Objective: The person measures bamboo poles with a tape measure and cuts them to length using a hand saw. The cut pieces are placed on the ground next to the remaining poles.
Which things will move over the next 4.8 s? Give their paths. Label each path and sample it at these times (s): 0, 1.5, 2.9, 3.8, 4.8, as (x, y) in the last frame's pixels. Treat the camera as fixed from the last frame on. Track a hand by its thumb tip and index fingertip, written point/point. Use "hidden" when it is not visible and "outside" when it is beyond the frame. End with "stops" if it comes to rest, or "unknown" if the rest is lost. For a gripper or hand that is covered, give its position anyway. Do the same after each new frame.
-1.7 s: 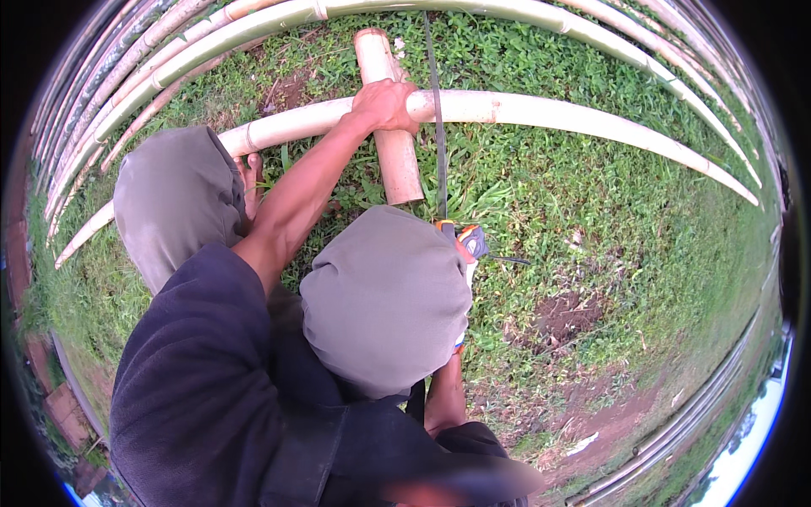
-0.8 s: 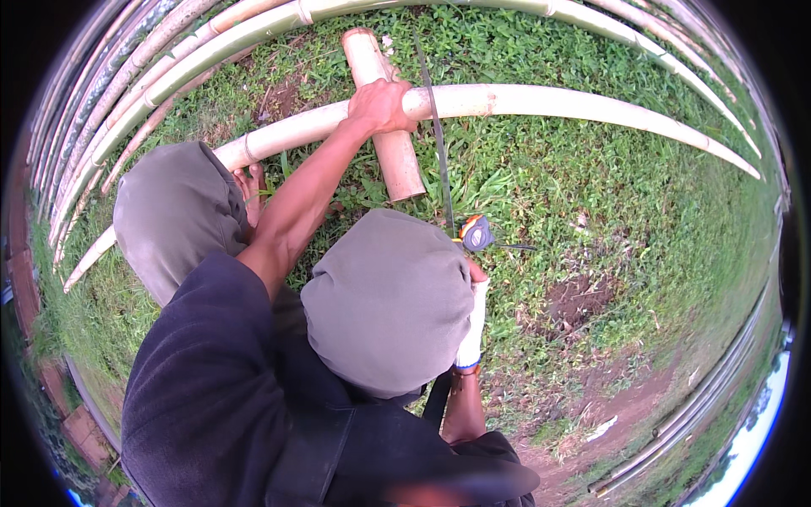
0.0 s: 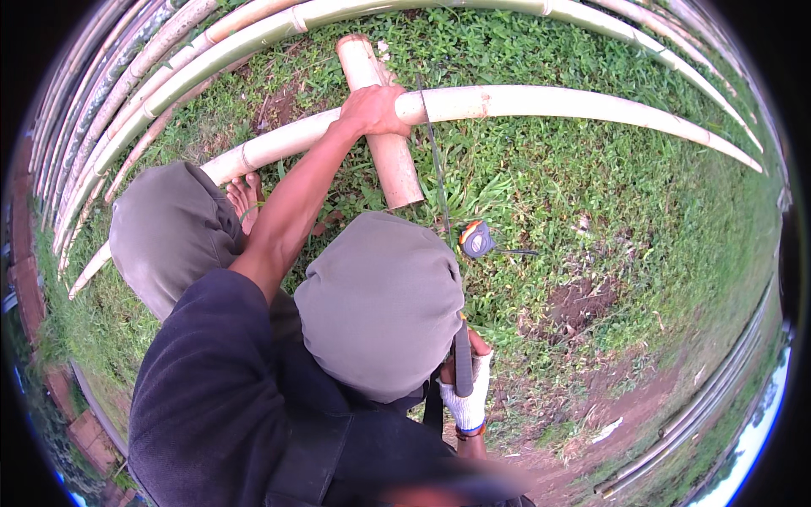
hand saw with yellow and black handle: (451, 253) (455, 326) (452, 311) (431, 217) (435, 196)
long pale bamboo pole: (253, 155) (253, 154) (237, 151) (320, 117) (286, 127)
left hand: (403, 132)/(398, 102) (398, 130)/(397, 98) (401, 116)/(393, 82) (397, 111)/(397, 76) (390, 107)/(404, 92)
right hand: (444, 345)/(466, 313) (442, 342)/(459, 309) (439, 323)/(454, 298) (423, 317)/(431, 289) (428, 282)/(438, 247)

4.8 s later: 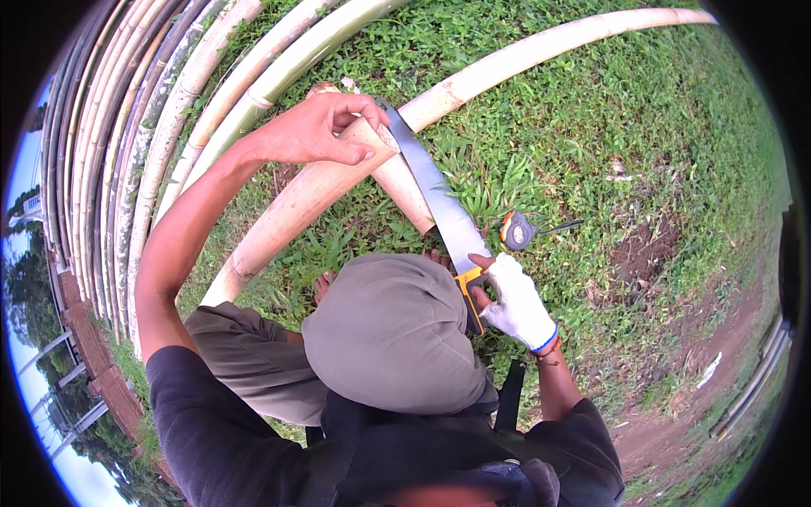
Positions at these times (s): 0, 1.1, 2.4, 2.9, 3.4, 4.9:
hand saw with yellow and black handle: (446, 215) (396, 191) stops
long pale bamboo pole: (285, 215) (479, 88) (485, 151) (505, 178) (559, 132) (611, 156)
left hand: (364, 155)/(370, 133) (277, 265)/(265, 225) (356, 234)/(350, 182) (228, 312)/(214, 290) (466, 202)/(471, 124) (408, 200)/(417, 154)
right hand: (478, 292)/(474, 257) (498, 117)/(508, 107) (410, 182)/(397, 168) (525, 176)/(519, 161) (546, 185)/(533, 158) (443, 200)/(442, 183)

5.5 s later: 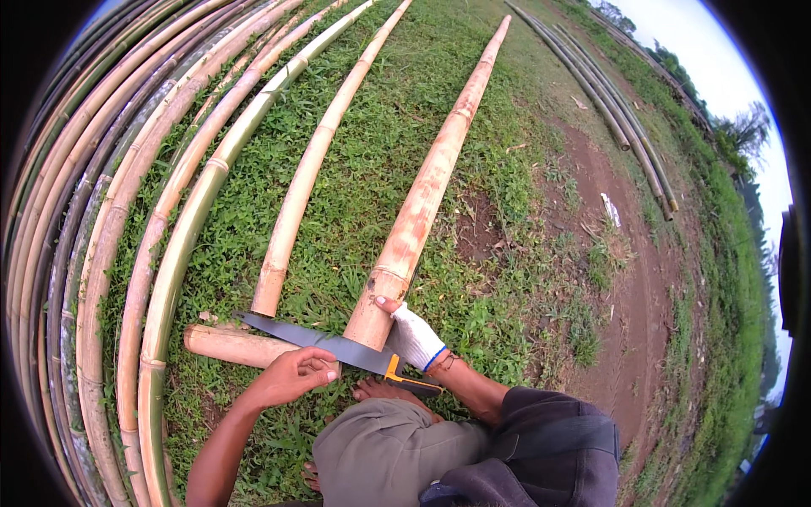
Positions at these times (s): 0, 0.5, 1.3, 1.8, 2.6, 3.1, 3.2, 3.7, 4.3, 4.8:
long pale bamboo pole: (428, 188) (575, 100) stops
shorter pale bamboo piece: (319, 142) (319, 142) (319, 142) (315, 163) (344, 155) (380, 151) (396, 148) (382, 161) (299, 262) (285, 279)
long green bamboo pole: (184, 247) (184, 247) (162, 357) (166, 364) (216, 348) (214, 357) (220, 351) (218, 376) (210, 368) (210, 368)
left hand: (335, 376)/(333, 363) (241, 392)/(237, 378) (174, 418)/(141, 398) (178, 423)/(148, 411) (225, 450)/(191, 429) (225, 451)/(193, 432) (226, 444)/(197, 427) (234, 452)/(200, 438) (259, 430)/(229, 400) (294, 474)/(258, 439)
right hand: (378, 299)/(373, 296) (617, 121)/(628, 111) (303, 343)/(284, 322) (297, 292)/(273, 281) (331, 288)/(309, 271) (371, 259)/(380, 231) (376, 253)/(404, 230) (378, 242)/(359, 248) (289, 390)/(281, 369) (291, 306)/(290, 300)

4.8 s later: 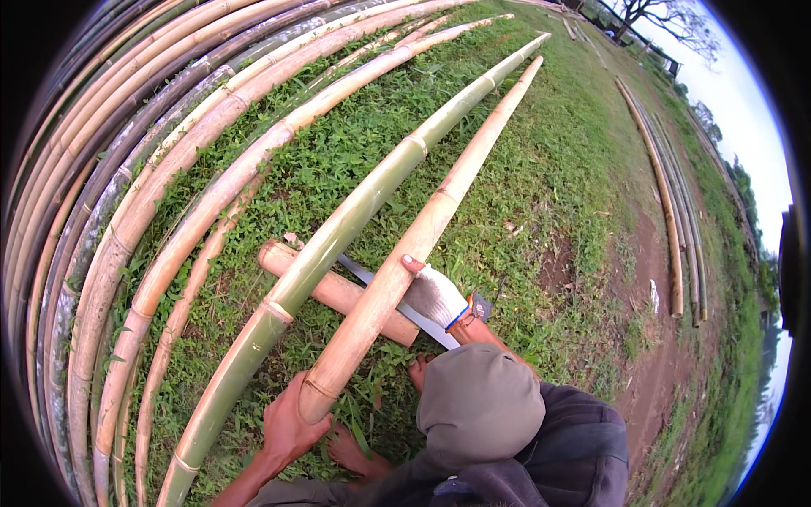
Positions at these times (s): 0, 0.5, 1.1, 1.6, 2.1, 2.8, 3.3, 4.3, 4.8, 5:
hand saw with yellow and black handle: (424, 323) (424, 323) (424, 323) (424, 323) (424, 323) (410, 305) (567, 288) (552, 281) stops
orange and black tape measure: (479, 307) (479, 307) (477, 305) (475, 303) (360, 326) (281, 327) (258, 304) hidden hidden outside
shorter pale bamboo piece: (424, 231) (341, 201) (443, 92) stops
long green bamboo pole: (302, 276) (302, 276) (291, 297) (311, 267) (457, 150) stops
left hand: (330, 422)/(305, 374) (273, 356)/(244, 298) (276, 326)/(260, 309) (283, 349)/(256, 322) (361, 367)/(334, 315) (293, 323)/(284, 304) (258, 285)/(268, 290) unknown
right hand: (405, 259)/(393, 256) (367, 179)/(362, 181) (455, 314)/(464, 290) (464, 317)/(481, 289) (358, 339)/(354, 310) (453, 347)/(453, 333) (581, 312)/(583, 295) unknown

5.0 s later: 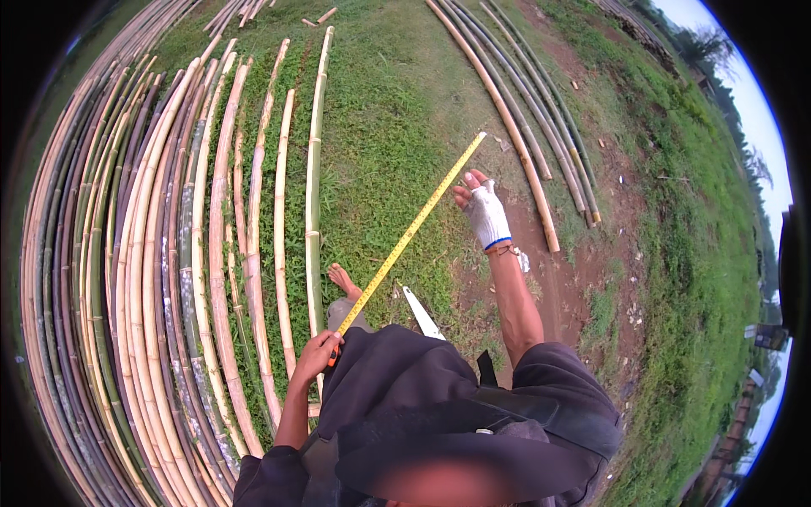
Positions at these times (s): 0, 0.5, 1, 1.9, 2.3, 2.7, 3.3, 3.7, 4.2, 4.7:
orange and black tape measure: (333, 355) (276, 253) (276, 190) (312, 97) (312, 104) (301, 108) (297, 109) (296, 95) (301, 102) (316, 100)
left hand: (338, 334)/(341, 345) (279, 244)/(283, 256) (278, 181)/(284, 188) (305, 78)/(311, 84) (302, 82)/(306, 90) (295, 87)/(297, 95) (288, 85)/(293, 92) (291, 76)/(295, 84) (292, 76)/(296, 83) (300, 72)/(304, 79)
right hand: (468, 174)/(470, 173) (344, 142)/(345, 143) (346, 62)/(346, 64) (331, 48)/(330, 49) (331, 60)/(332, 62) (332, 60)/(331, 63) (333, 69)/(333, 70) (327, 49)/(327, 49) (323, 58)/(325, 56) (329, 53)/(331, 51)

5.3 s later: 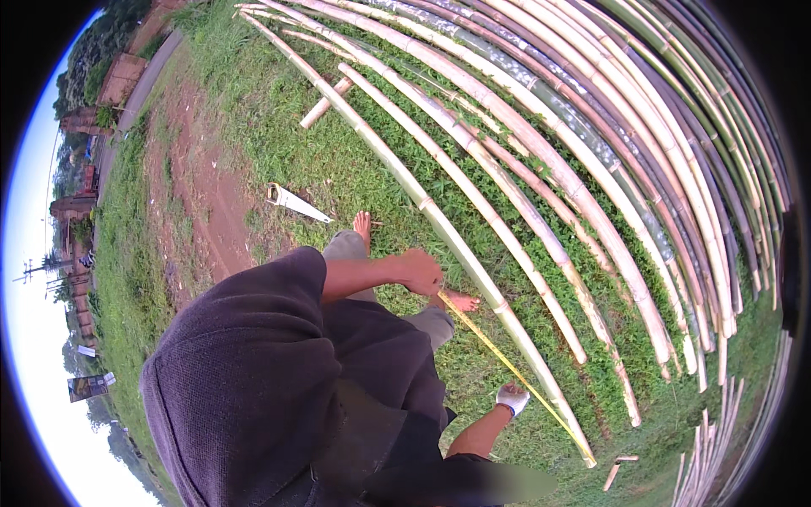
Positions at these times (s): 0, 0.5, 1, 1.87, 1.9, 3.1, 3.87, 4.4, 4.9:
hand saw with yellow and black handle: (297, 204) (297, 204) (297, 204) (297, 204) (297, 204) (293, 210) (294, 217) (311, 161) (306, 174)
orange and black tape measure: (433, 286) (301, 157) (277, 97) (277, 62) (277, 61) (315, 79) stops
left hand: (428, 288)/(424, 285) (298, 158)/(299, 160) (276, 100)/(279, 103) (277, 62)/(279, 67) (277, 61)/(280, 65) (316, 78)/(319, 76) stops
right hand: (525, 384)/(521, 384) (431, 299)/(430, 301) (369, 222)/(370, 226) (186, 42)/(191, 31) (177, 41)/(181, 31) (289, 178)/(292, 180) (284, 181)/(287, 184) (279, 143)/(284, 143) (283, 147)/(285, 147)

